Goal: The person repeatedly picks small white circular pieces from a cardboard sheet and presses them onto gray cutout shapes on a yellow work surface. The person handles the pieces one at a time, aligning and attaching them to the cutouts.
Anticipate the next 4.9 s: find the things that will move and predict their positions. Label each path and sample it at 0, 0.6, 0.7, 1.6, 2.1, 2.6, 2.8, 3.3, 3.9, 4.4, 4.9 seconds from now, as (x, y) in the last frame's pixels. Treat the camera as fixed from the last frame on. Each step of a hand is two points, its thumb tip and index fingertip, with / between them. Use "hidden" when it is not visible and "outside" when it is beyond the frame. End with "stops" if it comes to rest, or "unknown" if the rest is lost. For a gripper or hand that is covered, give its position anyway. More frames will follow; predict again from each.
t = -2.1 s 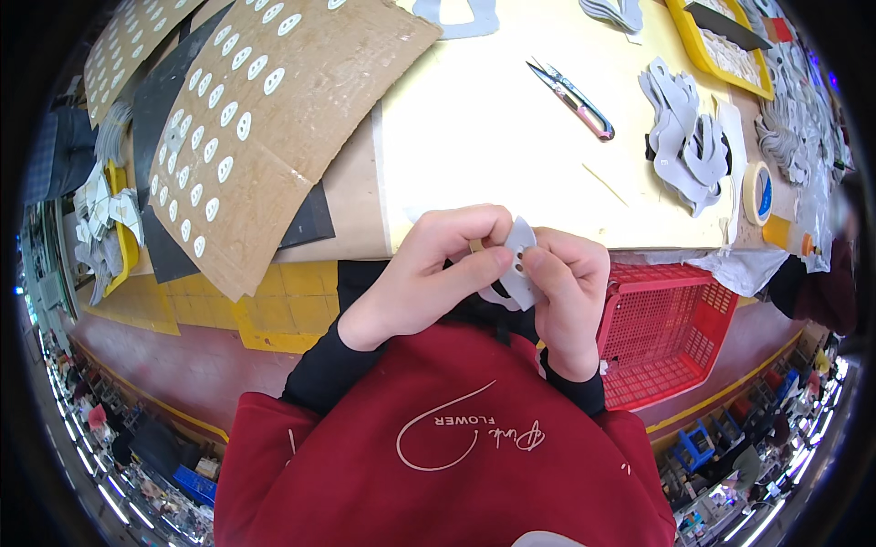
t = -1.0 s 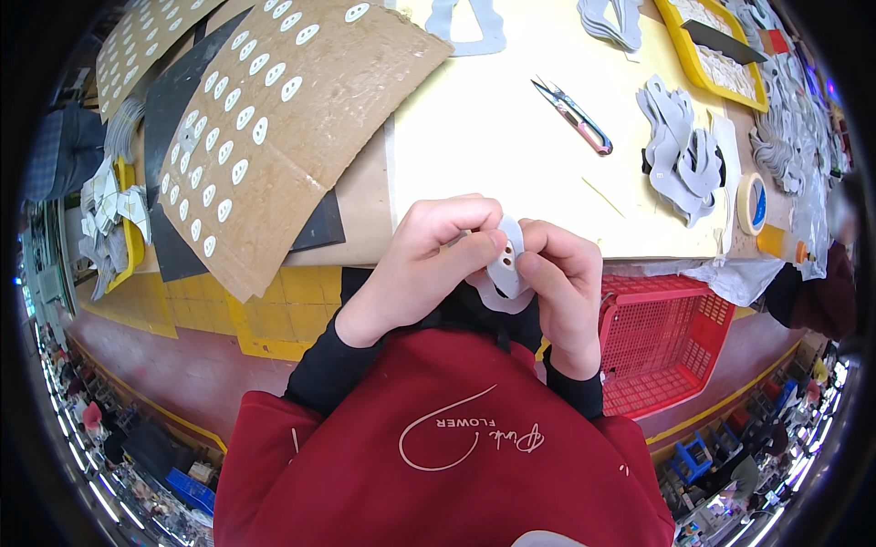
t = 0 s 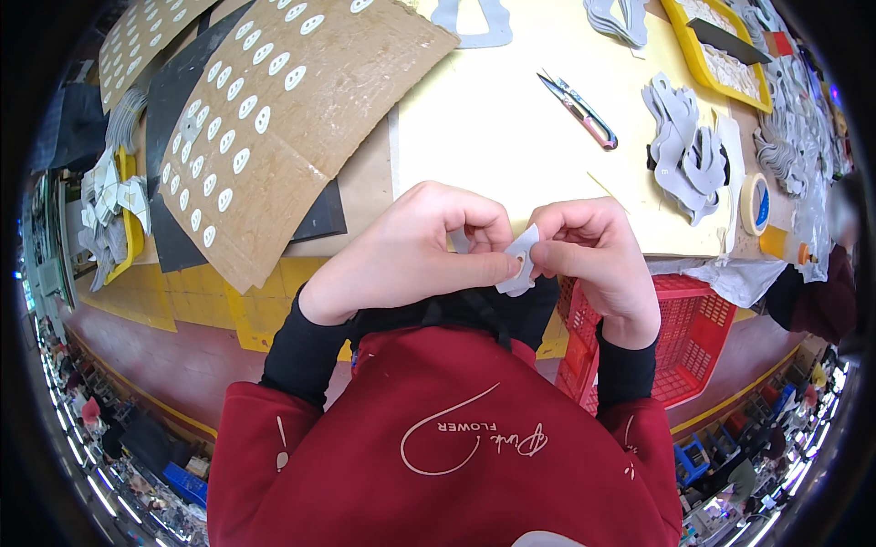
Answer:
gray U-shaped cutout: (516, 271) (504, 248) (500, 216) (701, 128) (687, 138) stops
gray U-shaped cutout: (472, 25) (472, 25) (472, 25) (472, 25) (472, 25) (472, 25) (472, 25) outside (537, 51) (505, 196) (514, 199)
left hand: (508, 274)/(483, 268) (493, 179)/(481, 186) (478, 143)/(467, 153) (370, 173)/(392, 167) (384, 193)/(404, 187) (382, 200)/(400, 194) (384, 210)/(404, 200) (315, 213)/(335, 200) (257, 228)/(274, 217) (200, 237)/(198, 225) (234, 241)/(217, 235)
right hand: (532, 248)/(526, 251) (515, 217)/(506, 196) (510, 217)/(498, 193) (728, 147)/(733, 129) (654, 134)/(669, 105) (576, 118)/(583, 109) (612, 104)/(616, 96) (469, 59)/(464, 35) (551, 134)/(545, 109) (533, 143)/(540, 118) (550, 168)/(548, 144)

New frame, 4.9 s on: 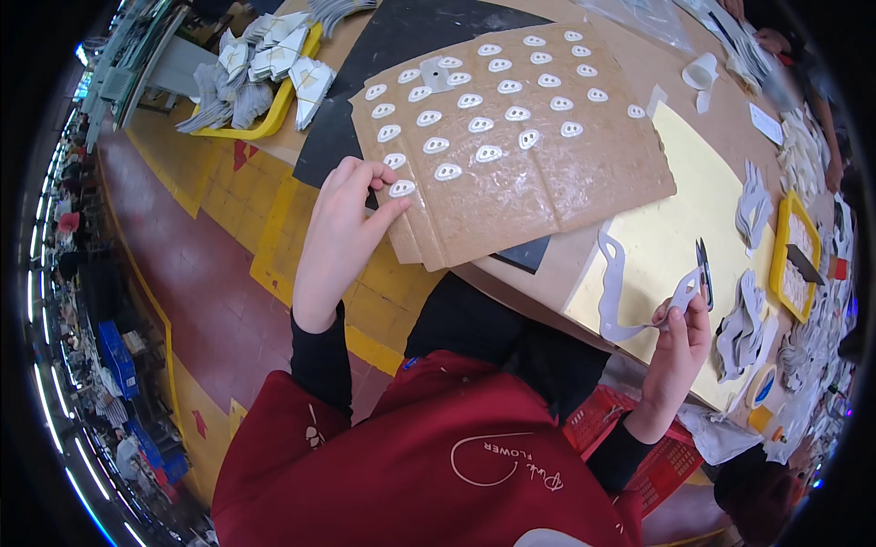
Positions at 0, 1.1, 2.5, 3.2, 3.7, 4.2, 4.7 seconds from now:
gray U-shaped cutout: (637, 312) (647, 335) (660, 349) (659, 348) (658, 327) (648, 322) (647, 322)
small white oval piece: (401, 187) (344, 156) (651, 299) (645, 298) (649, 295) (644, 291) (643, 290)
left hand: (406, 204)/(387, 185) (324, 159)/(323, 139) (639, 292)/(645, 293) (638, 291)/(638, 287) (640, 290)/(636, 282) (632, 284)/(629, 276) (630, 283)/(627, 277)
right hand: (674, 306)/(677, 288) (654, 335)/(661, 311) (654, 345)/(660, 325) (656, 342)/(659, 321) (640, 311)/(651, 304) (638, 311)/(645, 309) (637, 306)/(643, 311)

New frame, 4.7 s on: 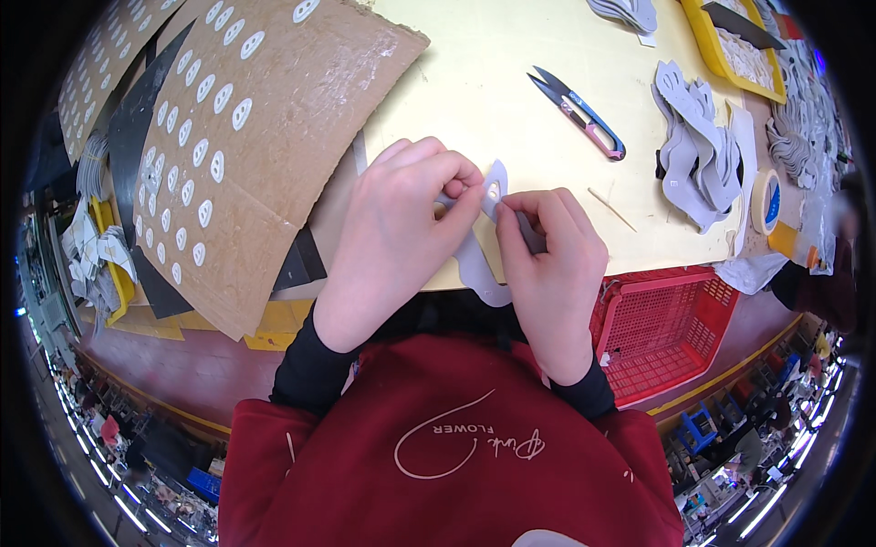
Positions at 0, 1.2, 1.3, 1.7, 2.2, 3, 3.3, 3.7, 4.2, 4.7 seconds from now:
gray U-shaped cutout: (485, 260) (480, 256) (480, 255) (478, 258) (483, 251) (515, 288) (509, 288) (506, 282) (522, 287) (530, 298)
small white oval piece: (493, 191) (489, 184) (491, 184) (489, 185) (492, 184) (516, 265) (517, 260) (509, 251) (527, 278) (536, 303)
left hand: (471, 191)/(463, 188) (470, 185)/(460, 180) (469, 184)/(461, 178) (466, 180)/(460, 180) (472, 180)/(462, 153) (494, 271)/(490, 200) (492, 272)/(486, 218) (495, 265)/(486, 259) (517, 293)/(509, 295) (521, 314)/(509, 310)
right hand: (505, 211)/(515, 215) (506, 212)/(504, 192) (509, 210)/(506, 189) (506, 212)/(503, 188) (511, 197)/(502, 164) (533, 269)/(526, 262) (515, 277)/(515, 266) (513, 257)/(507, 268) (528, 279)/(519, 296) (544, 281)/(541, 309)

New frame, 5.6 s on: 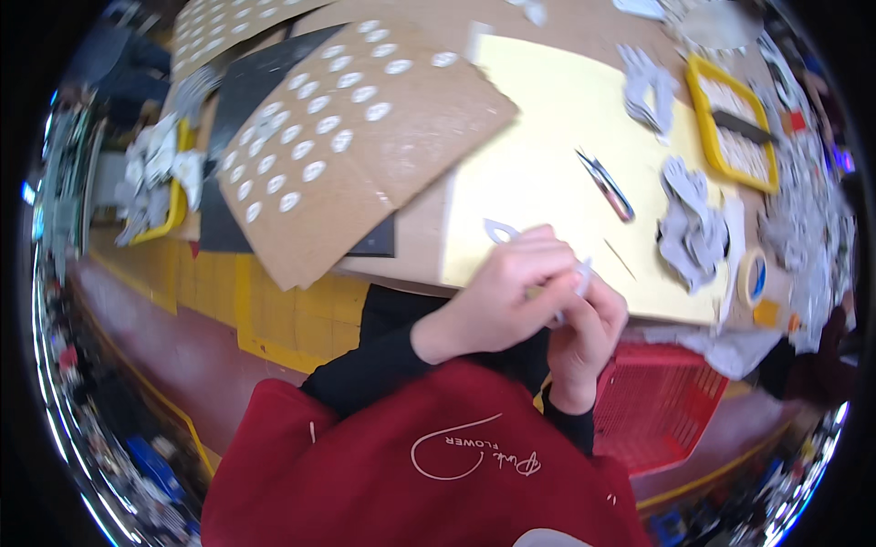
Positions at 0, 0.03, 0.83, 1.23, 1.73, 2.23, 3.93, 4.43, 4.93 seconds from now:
gray U-shaped cutout: (568, 284) (572, 283) (664, 212) (643, 219) stops
cardboard sheet with white pieces: (349, 141) (349, 141) (349, 141) (338, 118) (677, 43) (710, 426) (633, 382) stops
cardboard sheet with white pieces: (233, 21) (233, 21) (233, 21) (233, 21) (233, 21) (233, 21) (233, 21) (253, 4) (259, 25)
left hand: (567, 275)/(545, 287) (575, 275)/(551, 287) (274, 278)/(291, 283) (279, 275)/(283, 257) (421, 291)/(425, 256) (485, 281)/(495, 278) unknown
right hand: (559, 291)/(548, 302) (565, 290)/(551, 295) (729, 215)/(724, 223) (464, 215)/(444, 196) (716, 302)/(745, 275) (662, 469)/(672, 466) (619, 273)/(626, 262) (569, 242)/(565, 232) (566, 248)/(566, 235)

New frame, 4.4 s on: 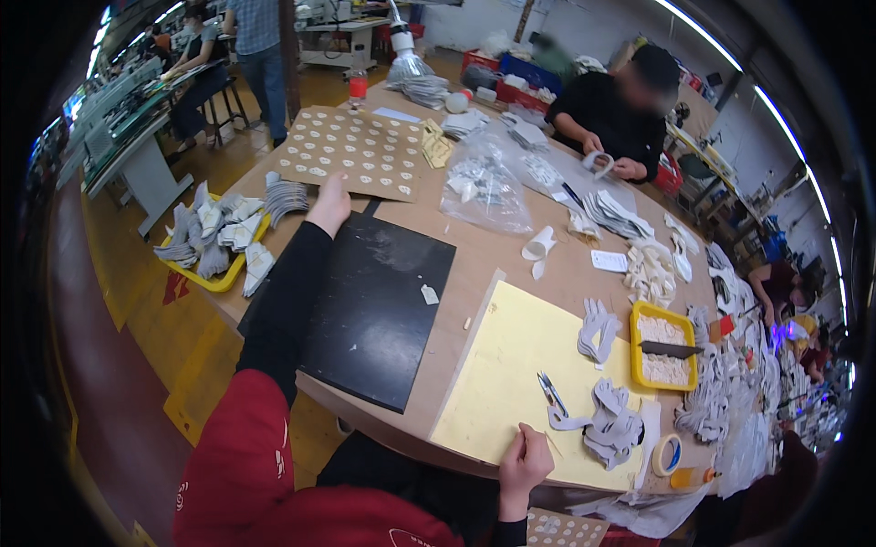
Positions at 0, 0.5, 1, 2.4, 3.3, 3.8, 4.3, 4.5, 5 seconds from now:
gray U-shaped cutout: (578, 420) (578, 420) (562, 416) (654, 443) (546, 437) (549, 447) (540, 447) stops
cardboard sheet with white pieces: (350, 150) (357, 186) (390, 319) stops
small white oval piece: hidden (352, 222) (429, 364) (429, 364) (429, 364) (426, 365) hidden hidden hidden
wooden toothpick: (554, 446) (554, 446) hidden (555, 451) (459, 403) stops
left hand: (335, 174)/(334, 176) (302, 234)/(307, 226) (374, 412)/(382, 430) (531, 452)/(542, 444) (426, 398)/(430, 380) (418, 376)/(414, 361) (420, 376)/(424, 370) (414, 375)/(420, 367) (421, 367)/(427, 348)
right hand: (521, 435)/(520, 428) (520, 438)/(522, 428) (556, 426)/(562, 418) (654, 447)/(664, 429) (553, 442)/(558, 426) (550, 457)/(560, 440) (542, 460)/(549, 442) (536, 461)/(542, 444) (522, 464)/(526, 448)

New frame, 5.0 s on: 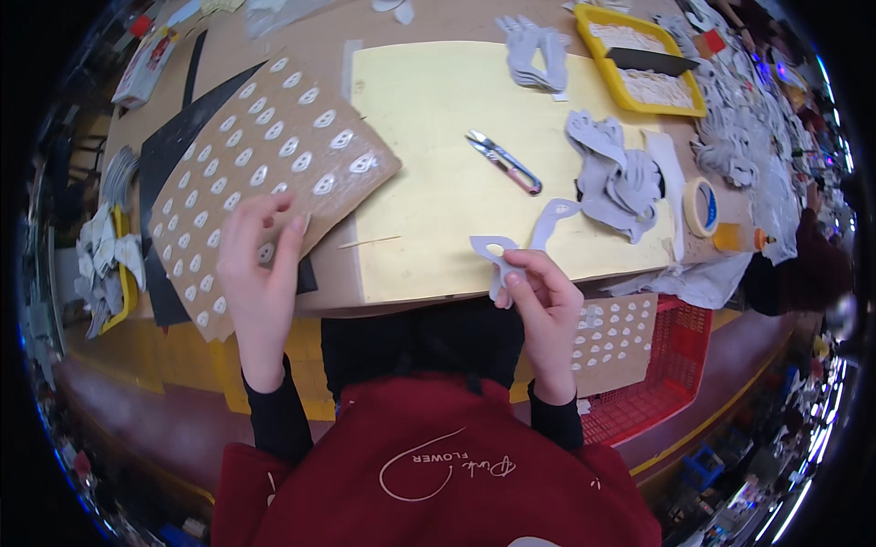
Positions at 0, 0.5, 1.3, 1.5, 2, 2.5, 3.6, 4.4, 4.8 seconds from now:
gray U-shaped cutout: (517, 253) (494, 255) (523, 258) (522, 270) (520, 267) (487, 276) (479, 277) (477, 274) (450, 319)
left hand: (292, 228)/(285, 200) (303, 228)/(292, 220) (436, 255)/(434, 244) (435, 251)/(434, 246) (426, 266)/(428, 248) (438, 289)/(444, 253) (419, 291)/(425, 274) (424, 309)/(434, 284) (426, 327)/(442, 310)
right hand: (507, 279)/(500, 255) (471, 284)/(457, 265) (528, 282)/(523, 265) (523, 293)/(519, 276) (521, 290)/(521, 269) (478, 293)/(474, 263) (445, 296)/(446, 281) (465, 301)/(457, 291) (391, 253)/(393, 243)

